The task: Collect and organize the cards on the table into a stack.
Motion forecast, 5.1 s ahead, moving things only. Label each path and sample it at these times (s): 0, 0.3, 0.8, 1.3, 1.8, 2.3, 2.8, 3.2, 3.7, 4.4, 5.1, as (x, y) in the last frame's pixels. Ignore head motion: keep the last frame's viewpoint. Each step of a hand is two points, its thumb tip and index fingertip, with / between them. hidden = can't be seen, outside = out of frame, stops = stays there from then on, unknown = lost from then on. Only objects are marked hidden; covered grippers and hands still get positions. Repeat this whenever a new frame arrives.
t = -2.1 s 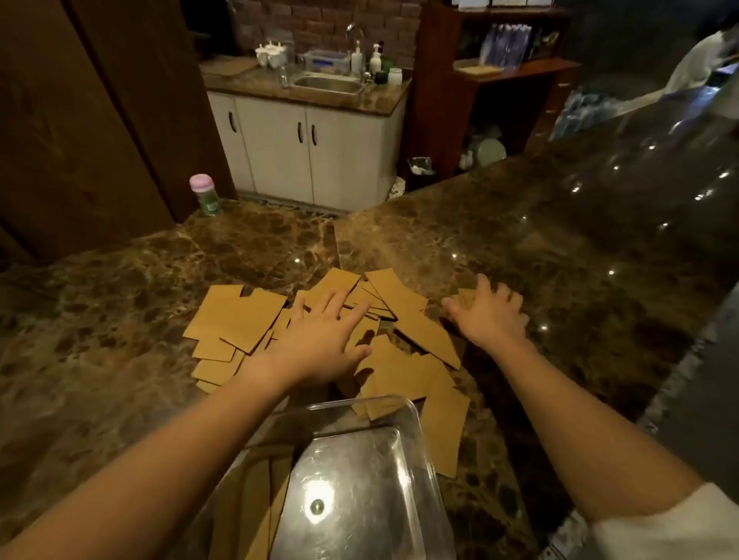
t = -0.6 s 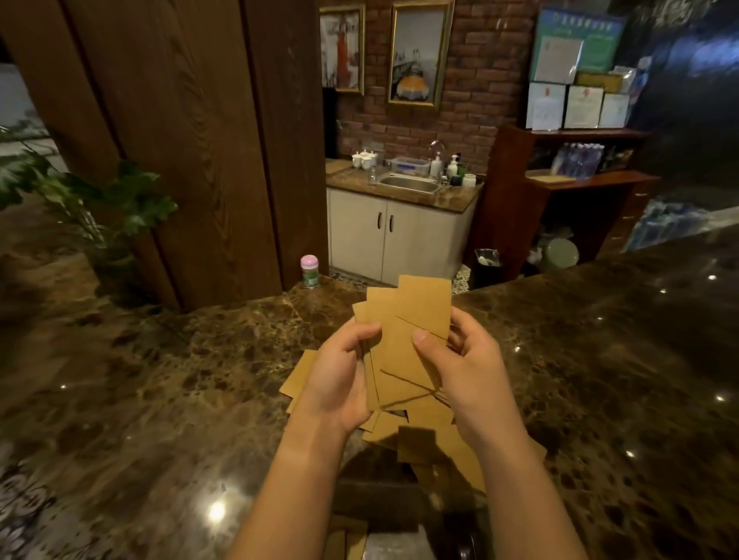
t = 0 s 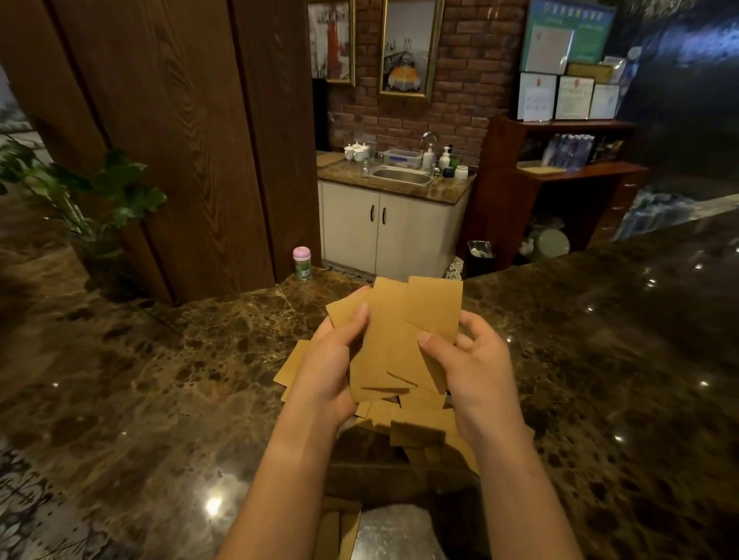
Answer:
stack of brown cardboard cards: (396, 338) (363, 344) (377, 335) (339, 321) (380, 337) (379, 343) (363, 368) (387, 375) (388, 361) (354, 368) (361, 354)
handful of brown cardboard cards: hidden hidden hidden hidden hidden hidden hidden hidden hidden (408, 410) (406, 349)
left hand: (362, 304)/(372, 292) (330, 293)/(378, 301) (327, 288)/(372, 283) (297, 295)/(344, 284) (354, 297)/(367, 276) (392, 348)/(394, 317) (363, 334)/(369, 324) (387, 339)/(393, 329) (390, 316)/(404, 310) (349, 342)/(350, 324) (368, 306)/(378, 299)
right hand: (422, 329)/(441, 303) (418, 341)/(431, 323) (429, 353)/(409, 331) (381, 350)/(372, 321) (383, 337)/(397, 297) (369, 341)/(375, 331) (456, 394)/(482, 367) (459, 365)/(469, 362) (425, 316)/(407, 319) (403, 420)/(423, 409) (404, 333)/(402, 337)

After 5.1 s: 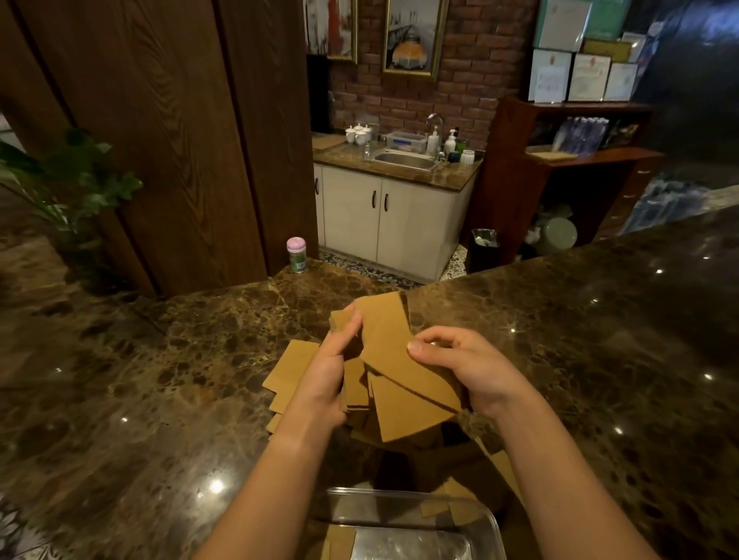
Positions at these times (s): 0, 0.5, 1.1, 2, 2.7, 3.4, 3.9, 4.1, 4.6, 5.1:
stack of brown cardboard cards: (356, 367) (348, 345) (353, 340) (356, 331) (354, 335) (342, 355) (334, 357) (347, 359) (353, 357) (350, 333)
handful of brown cardboard cards: (406, 364) (423, 338) (408, 318) (367, 325) (376, 308) hidden hidden hidden hidden hidden
handful of brown cardboard cards: hidden hidden hidden hidden hidden (457, 378) (449, 369) (447, 381) (430, 361) (421, 308)
left hand: (364, 314)/(376, 303) (355, 320)/(349, 280) (342, 295)/(350, 282) (339, 298)/(333, 285) (319, 293)/(343, 277) (321, 319)/(343, 304) (310, 310)/(332, 308) (328, 313)/(345, 312) (341, 311)/(364, 327) (356, 315)/(343, 279)
right hand: (405, 347)/(402, 349) (432, 319)/(417, 315) (432, 312)/(430, 304) (388, 313)/(378, 310) (399, 311)/(386, 282) (321, 390)/(326, 341) (437, 391)/(465, 360) (427, 391)/(455, 373) (422, 348)/(449, 333) (394, 300)/(442, 280)

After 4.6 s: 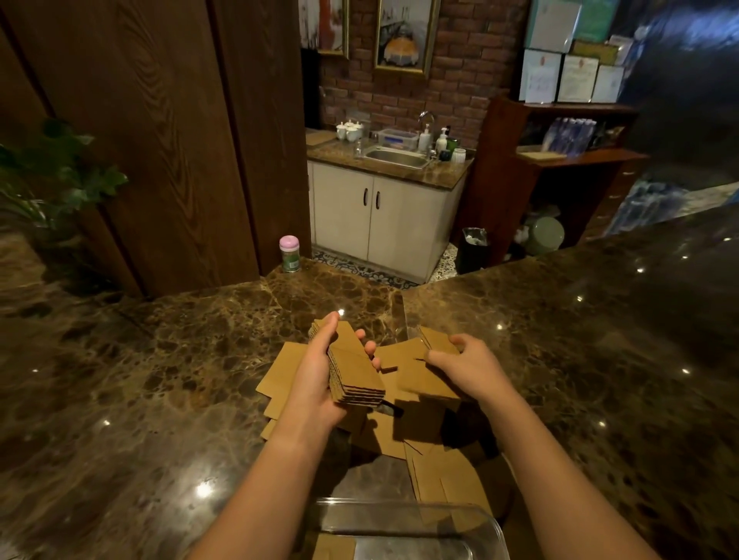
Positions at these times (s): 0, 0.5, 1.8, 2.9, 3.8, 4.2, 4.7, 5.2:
stack of brown cardboard cards: (352, 363) (351, 338) (342, 342) (326, 326) (350, 332) (343, 331) (365, 341) (356, 332)
handful of brown cardboard cards: (430, 365) (423, 312) (380, 322) hidden hidden hidden hidden hidden
left hand: (340, 314)/(363, 332) (357, 320)/(342, 281) (315, 286)/(336, 288) (310, 294)/(317, 268) (338, 296)/(335, 269) (341, 303)/(355, 278) (360, 299)/(359, 282) (358, 312)/(338, 278)
right hand: (422, 352)/(447, 335) (396, 304)/(444, 283) (383, 333)/(413, 287) (370, 364)/(347, 332) (406, 302)/(405, 299) (443, 295)/(418, 286) (388, 303)/(373, 287) (383, 313)/(374, 324)

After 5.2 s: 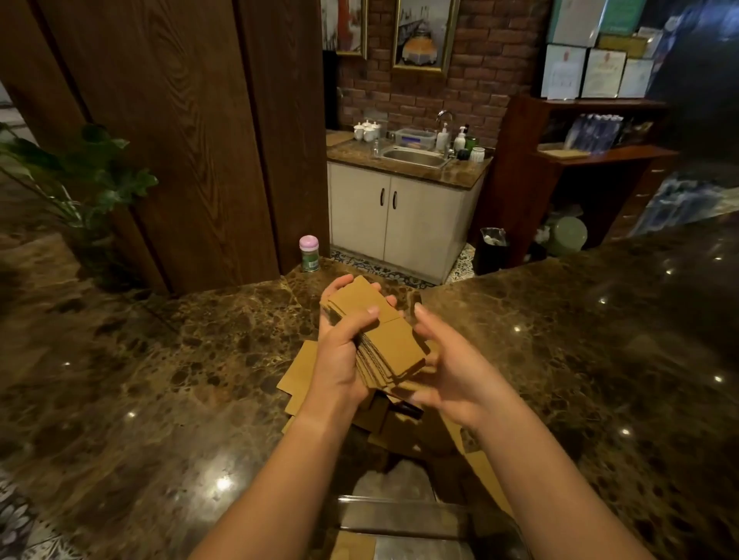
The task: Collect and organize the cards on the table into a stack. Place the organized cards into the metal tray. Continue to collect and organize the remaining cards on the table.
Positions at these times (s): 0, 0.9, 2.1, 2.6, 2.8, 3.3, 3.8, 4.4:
stack of brown cardboard cards: (378, 331) (402, 374) (397, 436) outside outside outside (334, 550) (334, 550)
stack of brown cardboard cards: hidden hidden hidden hidden hidden hidden (444, 382) (421, 360)
left hand: (380, 311)/(361, 277) (375, 347)/(388, 352) (386, 416)/(383, 360) (303, 504)/(305, 464) (305, 500)/(320, 471) (309, 512)/(325, 484) (349, 352)/(358, 355) (372, 349)/(377, 357)
right hand: (405, 313)/(395, 324) (422, 350)/(419, 348) (387, 410)/(391, 387) outside outside/(332, 550) outside/(317, 555) (431, 357)/(433, 342) (429, 380)/(427, 366)

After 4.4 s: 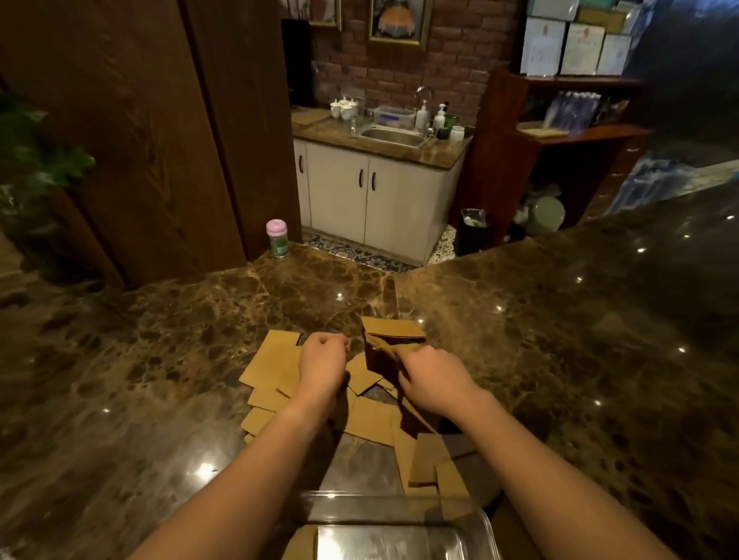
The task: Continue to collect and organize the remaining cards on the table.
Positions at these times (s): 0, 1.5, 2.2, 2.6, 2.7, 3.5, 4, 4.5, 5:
stack of brown cardboard cards: (390, 346) (350, 293) (349, 303) (291, 297) (300, 305) (318, 319) (315, 328) (323, 328) (282, 364)
left hand: (338, 337)/(345, 346) (322, 277)/(328, 259) (352, 283)/(345, 268) (279, 273)/(273, 249) (285, 274)/(284, 250) (322, 300)/(317, 261) (300, 277)/(320, 274) (330, 296)/(329, 266) (284, 318)/(297, 322)
right hand: (398, 367)/(397, 352) (389, 301)/(389, 297) (371, 315)/(378, 301) (410, 301)/(413, 287) (411, 297)/(414, 284) (409, 297)/(408, 280) (362, 344)/(357, 328) (344, 344)/(334, 292) (386, 319)/(382, 296)

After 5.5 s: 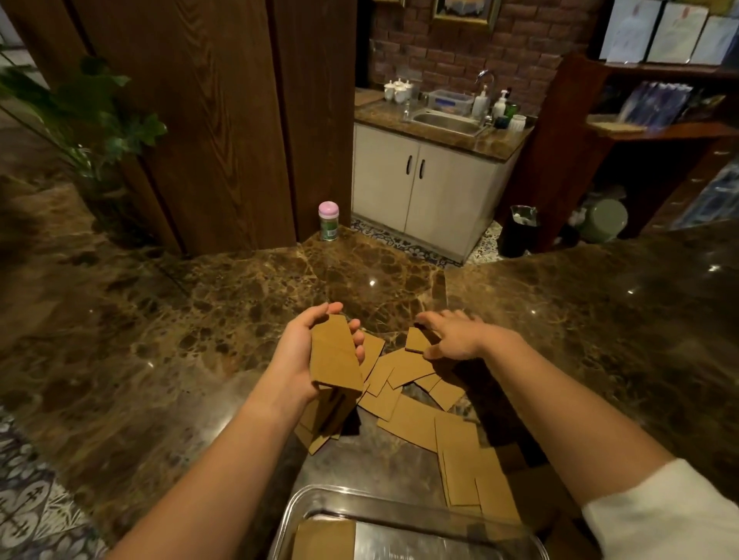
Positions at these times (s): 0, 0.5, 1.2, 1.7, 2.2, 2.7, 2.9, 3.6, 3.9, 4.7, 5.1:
stack of brown cardboard cards: (334, 352) (350, 357) (382, 341) (364, 324) (366, 325) (348, 308) (363, 315) (367, 314) (363, 351) (382, 341) (385, 337)
handful of brown cardboard cards: (416, 358) (450, 361) (450, 366) (471, 337) (445, 303) (456, 344) (451, 345) (472, 316) (445, 342) (449, 344) (489, 359)
left hand: (334, 305)/(346, 305) (348, 317)/(361, 320) (398, 299)/(397, 259) (364, 284)/(358, 250) (334, 266)/(354, 266) (326, 261)/(341, 247) (358, 260)/(367, 245) (344, 255)/(352, 252) (401, 309)/(415, 295) (395, 341)/(401, 272) (381, 273)/(381, 274)
right hand: (423, 353)/(418, 314) (462, 380)/(460, 359) (428, 359)/(422, 333) (457, 331)/(455, 305) (451, 321)/(458, 284) (440, 347)/(446, 311) (447, 337)/(452, 291) (464, 317)/(485, 291) (461, 345)/(463, 332) (429, 328)/(433, 304) (461, 311)/(471, 282)

